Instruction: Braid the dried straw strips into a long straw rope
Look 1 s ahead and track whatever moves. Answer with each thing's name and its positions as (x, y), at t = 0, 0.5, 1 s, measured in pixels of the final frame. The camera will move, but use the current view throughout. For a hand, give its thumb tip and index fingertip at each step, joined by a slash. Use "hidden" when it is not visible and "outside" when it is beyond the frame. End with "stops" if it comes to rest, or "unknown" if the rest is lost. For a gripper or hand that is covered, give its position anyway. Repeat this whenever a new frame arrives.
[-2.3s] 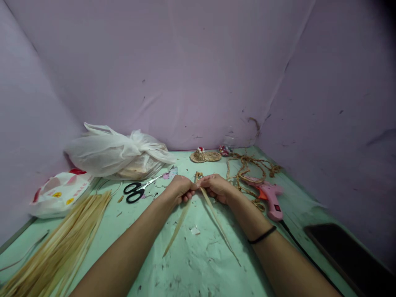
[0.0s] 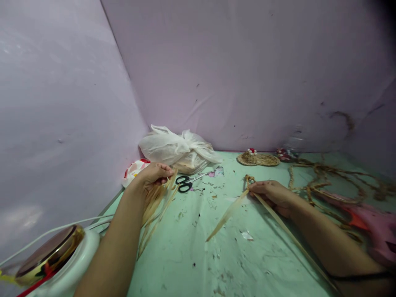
dried straw strip: (162, 202) (173, 216) (171, 216)
left hand: (176, 173)/(170, 175) (175, 184)/(174, 184) (161, 187)/(161, 185)

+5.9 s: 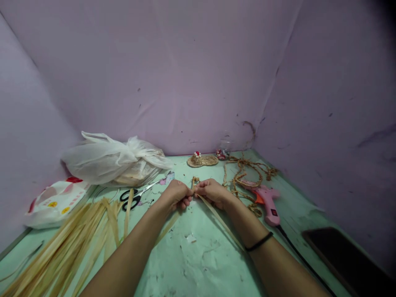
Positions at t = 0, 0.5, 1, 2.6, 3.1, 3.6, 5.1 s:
left hand: (192, 194)/(192, 197) (195, 194)/(190, 191) (195, 194)/(190, 191) (196, 202)/(195, 200) (192, 191)/(194, 194) (193, 196)/(191, 195) (191, 195)/(190, 197)

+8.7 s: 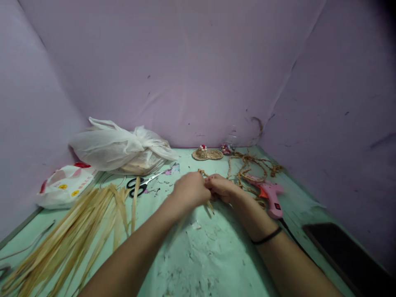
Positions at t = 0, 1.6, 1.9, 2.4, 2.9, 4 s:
braided straw rope: (203, 176) (197, 181) (197, 180) (197, 178) (201, 174) (199, 179)
left hand: (204, 191)/(202, 190) (198, 187)/(195, 187) (197, 187)/(194, 187) (197, 190)/(194, 190) (204, 195)/(202, 192) (197, 190)/(197, 191)

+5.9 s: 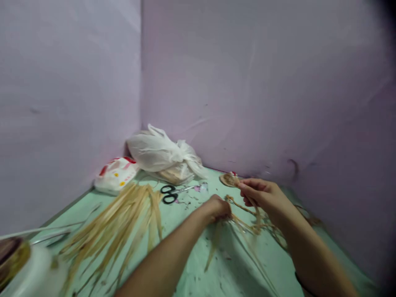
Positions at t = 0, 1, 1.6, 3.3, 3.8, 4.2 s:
dried straw strip: (257, 216) (256, 244) (257, 253) (261, 243) (264, 246) (265, 243)
right hand: (234, 184)/(235, 188) (240, 214)/(235, 216) (239, 216)/(235, 216) (241, 224)/(234, 228) (246, 228)/(237, 232) (242, 221)/(231, 221)

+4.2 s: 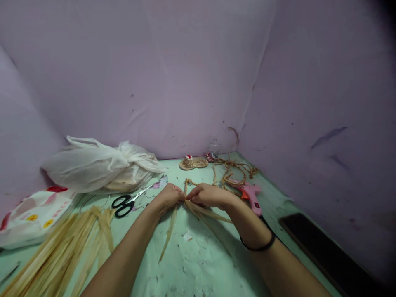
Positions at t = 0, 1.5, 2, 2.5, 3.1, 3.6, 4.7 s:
left hand: (184, 199)/(183, 200) (181, 200)/(180, 204) (195, 207)/(193, 207) (191, 198)/(192, 202) (187, 200)/(187, 201) (187, 198)/(183, 200) (182, 202)/(181, 205)
right hand: (194, 202)/(187, 206) (188, 200)/(189, 200) (191, 199)/(192, 197) (189, 200)/(189, 199) (187, 201)/(191, 199) (184, 201)/(191, 200) (188, 200)/(188, 202)

